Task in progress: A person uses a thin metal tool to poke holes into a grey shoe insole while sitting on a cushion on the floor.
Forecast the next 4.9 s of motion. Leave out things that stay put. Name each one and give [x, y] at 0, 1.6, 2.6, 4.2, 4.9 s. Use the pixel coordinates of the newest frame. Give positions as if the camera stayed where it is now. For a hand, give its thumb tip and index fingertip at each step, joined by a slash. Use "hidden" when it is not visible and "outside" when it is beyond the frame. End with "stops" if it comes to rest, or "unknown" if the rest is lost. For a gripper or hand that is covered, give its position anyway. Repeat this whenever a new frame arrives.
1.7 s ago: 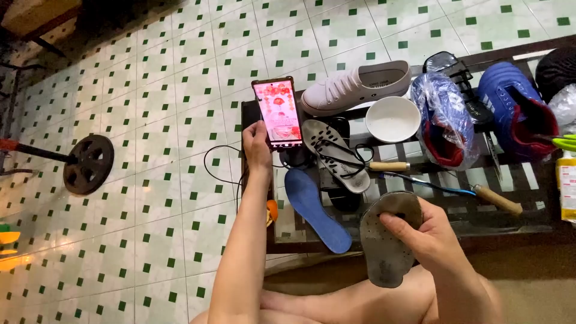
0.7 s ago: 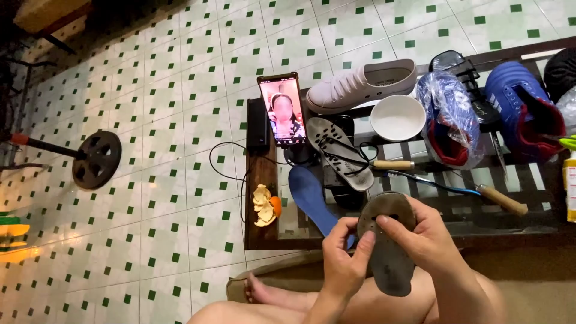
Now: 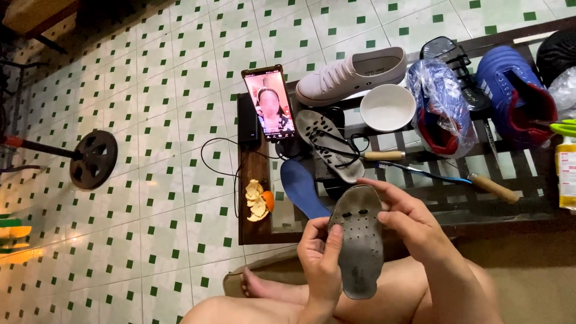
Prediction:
grey perforated insole: [359, 241] [353, 245] [530, 213] hidden [367, 237]
black shoelace: [354, 213] [345, 218] [355, 230] hidden [312, 227]
left hand: [336, 226]/[338, 227] [320, 230]/[327, 237] [184, 284]/[212, 288] unknown
right hand: [379, 213]/[358, 181] [357, 226]/[347, 223] [575, 169]/[569, 174] unknown

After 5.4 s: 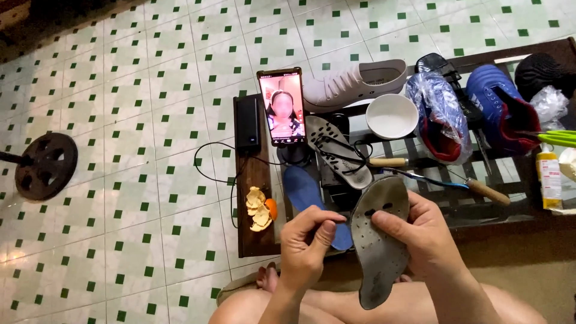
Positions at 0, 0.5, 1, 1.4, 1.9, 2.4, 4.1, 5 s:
grey perforated insole: [381, 241] [378, 251] [375, 252] [373, 251] [369, 250] [369, 250] [369, 261] [433, 259]
black shoelace: [347, 221] [342, 223] [343, 227] [348, 227] [346, 236] [350, 232] [364, 236] [408, 238]
left hand: [332, 221]/[343, 221] [336, 219]/[347, 220] [340, 223]/[348, 227] [326, 228]/[342, 223] [323, 235]/[339, 231] [347, 239]/[351, 228] [339, 260]/[360, 269] outside/[122, 314]
right hand: [377, 213]/[373, 202] [368, 223]/[363, 210] [364, 224]/[361, 210] [359, 227]/[359, 214] [354, 230]/[357, 227] [355, 227]/[358, 225] [350, 233]/[347, 228] [426, 233]/[423, 218]

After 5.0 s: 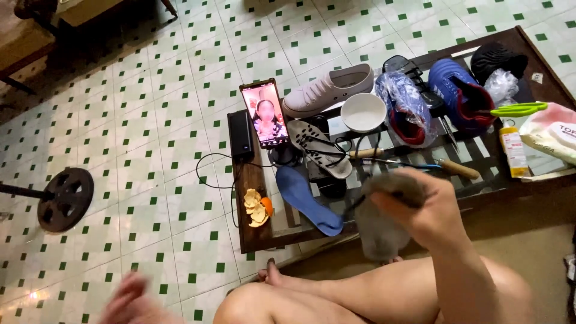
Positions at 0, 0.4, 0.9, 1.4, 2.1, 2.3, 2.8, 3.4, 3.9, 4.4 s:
grey perforated insole: [385, 218] [381, 229] [396, 209] [442, 205] [358, 243] [376, 236] [410, 222] [395, 225] [352, 243] [339, 248]
black shoelace: [358, 200] [349, 215] [384, 207] [447, 191] [341, 213] [366, 211] [413, 221] [374, 234] [323, 238] [318, 223]
left hand: [119, 316]/[134, 283] [352, 221]/[351, 229] [360, 255]/[340, 262] [299, 247]/[297, 250] [336, 241]/[346, 249] [352, 253]/[357, 254] [327, 251]/[327, 257] [352, 283]/[351, 269] [341, 242]/[324, 212] [310, 224]/[318, 236]
right hand: [377, 197]/[373, 186] [370, 212]/[372, 216] [409, 216]/[403, 205] [452, 198]/[463, 198] [388, 270]/[366, 248] [398, 248]/[396, 234] [428, 223]/[427, 217] [393, 186]/[389, 184] [355, 217]/[340, 203] [359, 228]/[334, 203]

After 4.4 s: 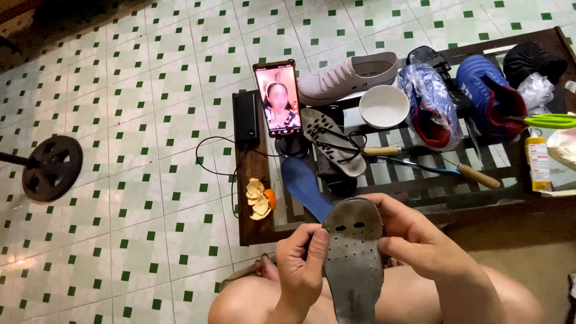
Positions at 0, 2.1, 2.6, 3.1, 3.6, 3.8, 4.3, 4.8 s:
grey perforated insole: [354, 261] hidden [400, 277] [350, 266] [377, 256] [369, 267] [367, 224] [371, 231]
black shoelace: [331, 230] [189, 294] [312, 218] [309, 230] [323, 216] [305, 221] [352, 247] [352, 244]
right hand: [378, 241]/[351, 210] [268, 248]/[264, 267] [394, 271]/[383, 279] [341, 262]/[339, 265] [367, 252]/[363, 257] [362, 263]/[360, 269] [371, 205]/[364, 200] [363, 217]/[358, 208]

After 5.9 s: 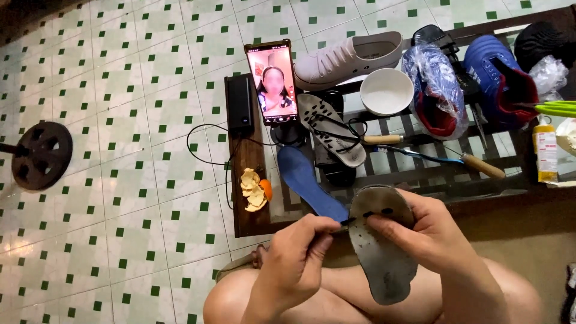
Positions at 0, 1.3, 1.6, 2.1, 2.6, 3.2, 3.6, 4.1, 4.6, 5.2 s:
grey perforated insole: [382, 244] [368, 248] [360, 255] [363, 249] [357, 243] [303, 246] [298, 247] [293, 245] [293, 244] [307, 236]
black shoelace: [346, 222] [334, 226] [327, 229] [338, 223] [342, 218] [333, 224] [333, 228] [329, 223] [330, 223] [343, 217]
thin metal tweezers: [478, 125] [478, 125] [478, 125] [478, 125] [478, 125] [478, 125] [479, 117] [511, 120] outside [447, 217]
left hand: [328, 237]/[336, 230] [332, 241]/[333, 234] [326, 249]/[332, 249] [336, 231]/[330, 213] [334, 224]/[336, 211] [303, 230]/[327, 225] [310, 233]/[326, 229] [304, 218]/[319, 225] [302, 228]/[321, 223] [306, 223]/[336, 216]
right hand: [372, 220]/[366, 209] [356, 230]/[346, 220] [352, 241]/[338, 223] [356, 225]/[348, 216] [373, 253]/[363, 183] [484, 128]/[508, 137] [481, 128]/[489, 131] [497, 143]/[502, 141] [465, 173]/[473, 175] [394, 224]/[383, 216]

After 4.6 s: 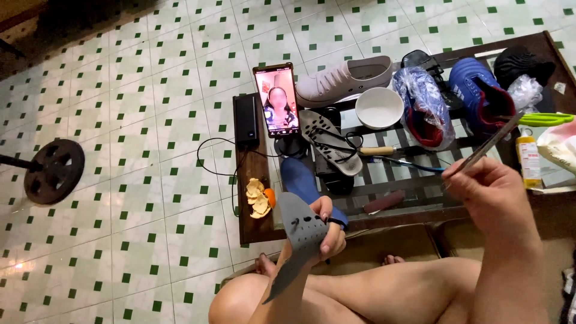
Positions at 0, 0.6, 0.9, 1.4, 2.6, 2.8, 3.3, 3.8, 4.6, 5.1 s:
grey perforated insole: [298, 239] [310, 235] [309, 236] [313, 238] [320, 240] [325, 233] [366, 220] [377, 230] [400, 208] [392, 215]
black shoelace: [330, 221] [343, 218] [337, 222] [338, 227] [346, 228] [350, 212] [340, 208] [348, 214] [370, 199] [369, 195]
thin metal tweezers: [491, 144] [417, 190] [396, 191] [390, 192] [393, 188] [414, 171] [428, 179] [407, 173] [450, 141] [476, 180]
left hand: [305, 226]/[323, 220] [309, 223]/[336, 217] [308, 227]/[336, 218] [319, 221]/[340, 223] [319, 217]/[345, 228] [334, 208]/[346, 213] [341, 213]/[342, 201] [316, 182]/[307, 171] [253, 104]/[244, 106] [363, 210]/[359, 211]
right hand: [452, 179]/[458, 180] [386, 218]/[376, 212] [374, 219]/[370, 212] [370, 220]/[367, 214] [385, 211]/[381, 217] [401, 204]/[397, 201] [425, 217]/[424, 211] [392, 199]/[390, 199] [423, 178]/[421, 179] [420, 188]/[415, 186]

